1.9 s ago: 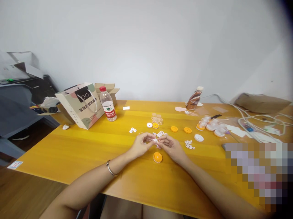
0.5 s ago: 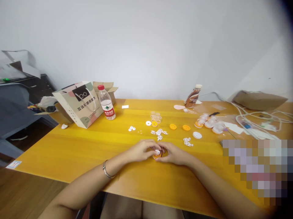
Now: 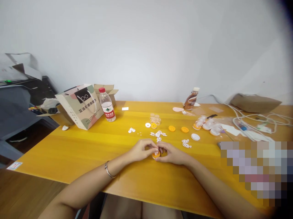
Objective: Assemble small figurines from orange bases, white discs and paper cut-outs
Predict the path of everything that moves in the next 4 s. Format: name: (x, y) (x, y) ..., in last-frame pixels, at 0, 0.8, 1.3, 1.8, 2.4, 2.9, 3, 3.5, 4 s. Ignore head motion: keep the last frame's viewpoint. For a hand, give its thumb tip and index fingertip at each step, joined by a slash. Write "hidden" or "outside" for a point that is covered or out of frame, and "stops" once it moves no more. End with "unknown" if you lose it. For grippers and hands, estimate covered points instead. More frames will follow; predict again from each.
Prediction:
orange round base: (156, 155) (156, 146) (157, 146) (157, 144) (155, 146) stops
white cut-out figure: (157, 152) (156, 141) (156, 142) (154, 142) (153, 145) stops
clear plastic dome: hidden (150, 121) (152, 136) (153, 141) (151, 144) stops
left hand: (157, 148)/(157, 149) (153, 121)/(152, 118) (152, 137)/(152, 132) (154, 143)/(155, 138) (154, 142)/(152, 139) (153, 143)/(153, 142) (153, 144)/(154, 143) (152, 146)/(156, 142) (154, 146)/(154, 145)
right hand: (156, 158)/(157, 153) (156, 148)/(154, 145) (155, 149)/(153, 147) (154, 148)/(151, 143) (153, 149)/(150, 147) (152, 148)/(152, 146) (153, 149)/(152, 147) stops

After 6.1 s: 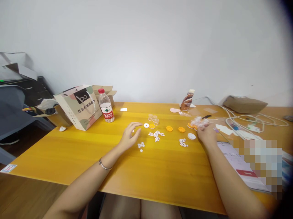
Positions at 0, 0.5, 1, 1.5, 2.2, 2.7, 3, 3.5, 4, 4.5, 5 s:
small white disc: hidden (129, 131) (139, 134) (150, 149) hidden hidden hidden hidden hidden hidden hidden
large white disc with hole: (146, 125) (146, 125) (146, 125) (146, 125) (151, 143) (151, 148) stops
left hand: (140, 130)/(143, 125) (129, 127)/(130, 126) (139, 135)/(139, 136) (147, 132)/(146, 130) (151, 147)/(152, 137) (139, 134)/(140, 135) (137, 134)/(137, 135) (137, 133)/(136, 135) (151, 148)/(151, 147) stops
right hand: (198, 127)/(203, 124) (188, 125)/(188, 123) (187, 124)/(186, 121) (182, 124)/(180, 122) (178, 125)/(177, 122) (175, 127)/(173, 124) (170, 129)/(168, 128) (164, 137)/(161, 137) (153, 153)/(151, 146) (153, 151)/(151, 148) (153, 151)/(151, 149)

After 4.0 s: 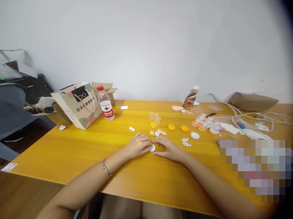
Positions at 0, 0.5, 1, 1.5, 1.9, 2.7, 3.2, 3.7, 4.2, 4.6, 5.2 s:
large white disc with hole: (152, 148) (153, 148) (153, 148) (153, 148) (154, 147) (155, 140) (155, 139) (155, 139) (154, 142) (155, 141) (156, 140)
tiny white round piece: hidden hidden hidden hidden hidden (141, 143) (140, 144) (142, 144) (152, 142) (152, 142) hidden
left hand: (152, 147)/(152, 147) (153, 149)/(153, 149) (153, 148)/(153, 148) (152, 149)/(152, 148) (153, 147)/(152, 147) (142, 143)/(143, 143) (142, 147)/(141, 144) (143, 145)/(139, 146) (151, 144)/(149, 146) (150, 144)/(151, 143) (145, 151)/(144, 151)
right hand: (155, 153)/(152, 145) (154, 151)/(152, 147) (154, 151)/(152, 149) (154, 151)/(152, 148) (154, 150)/(152, 146) (156, 143)/(154, 136) (156, 144)/(154, 135) (156, 144)/(154, 136) (155, 146)/(152, 139) (156, 146)/(153, 138) (156, 142)/(155, 136)

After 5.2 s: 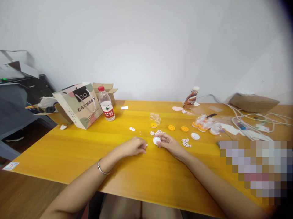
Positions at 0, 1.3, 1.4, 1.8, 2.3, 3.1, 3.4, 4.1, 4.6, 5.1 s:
large white disc with hole: (157, 141) (152, 146) (152, 147) (152, 146) (152, 146) (154, 152) (154, 150) (155, 140) (155, 143) (154, 144)
orange round base: (172, 128) (172, 128) (172, 128) (172, 128) (172, 128) (172, 128) (168, 129) (151, 137) (154, 142) (153, 143)
tiny white round piece: (145, 148) (151, 144) (151, 145) (151, 144) (151, 145) hidden hidden hidden hidden hidden
left hand: (145, 151)/(144, 151) (151, 143)/(153, 144) (152, 144)/(152, 145) (152, 144)/(152, 144) (152, 143)/(148, 138) (168, 132)/(172, 130) (167, 131)/(167, 131) (150, 140)/(152, 133) (150, 144)/(160, 141) (149, 144)/(160, 139)
right hand: (156, 142)/(155, 137) (153, 150)/(150, 144) (153, 150)/(150, 144) (152, 150)/(150, 144) (152, 149)/(148, 143) (159, 159)/(151, 148) (158, 157)/(152, 146) (155, 144)/(155, 137) (155, 147)/(152, 139) (155, 147)/(151, 139)

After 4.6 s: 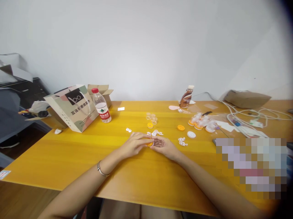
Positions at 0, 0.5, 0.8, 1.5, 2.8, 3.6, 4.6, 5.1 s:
large white disc with hole: (152, 144) (150, 144) (151, 145) (151, 148) (152, 155) stops
orange round base: (150, 143) (149, 144) (149, 145) (150, 147) (152, 152) stops
white cut-out piece: hidden hidden hidden (180, 142) (170, 141) (160, 134) (153, 136) (150, 142)
small white cut-out piece: (149, 133) (149, 133) (149, 133) (149, 133) (148, 133) (143, 139) (142, 134) (148, 141)
left hand: (146, 145)/(155, 141) (145, 145)/(155, 140) (144, 146)/(154, 141) (143, 147)/(156, 145) (148, 139)/(151, 132) (143, 141)/(147, 136) (147, 139)/(146, 135) (149, 142)/(152, 140)
right hand: (150, 148)/(148, 140) (151, 147)/(147, 140) (151, 149)/(150, 142) (151, 150)/(147, 144) (173, 145)/(174, 143) (162, 135)/(162, 136) (155, 139)/(155, 136) (154, 143)/(151, 139)

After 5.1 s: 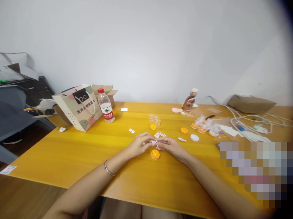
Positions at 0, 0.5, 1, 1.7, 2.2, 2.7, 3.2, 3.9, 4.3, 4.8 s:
white cut-out piece: (155, 143) (156, 146) (157, 146) (159, 143) (168, 132) (165, 134) (155, 132) (153, 137) stops
small white cut-out piece: hidden hidden hidden hidden (159, 134) (156, 135) (148, 135) (151, 137) stops
left hand: (153, 144)/(156, 141) (156, 146)/(159, 143) (154, 145)/(158, 143) (158, 146)/(159, 140) (160, 134)/(158, 135) (157, 136)/(156, 138) (148, 136)/(151, 132) (152, 136)/(153, 135) stops
right hand: (158, 144)/(154, 141) (158, 144)/(155, 143) (158, 144)/(155, 145) (159, 142)/(160, 144) (168, 133)/(167, 130) (165, 135)/(164, 131) (156, 133)/(156, 130) (153, 137)/(152, 135) (153, 137)/(151, 136) (152, 138)/(151, 137)

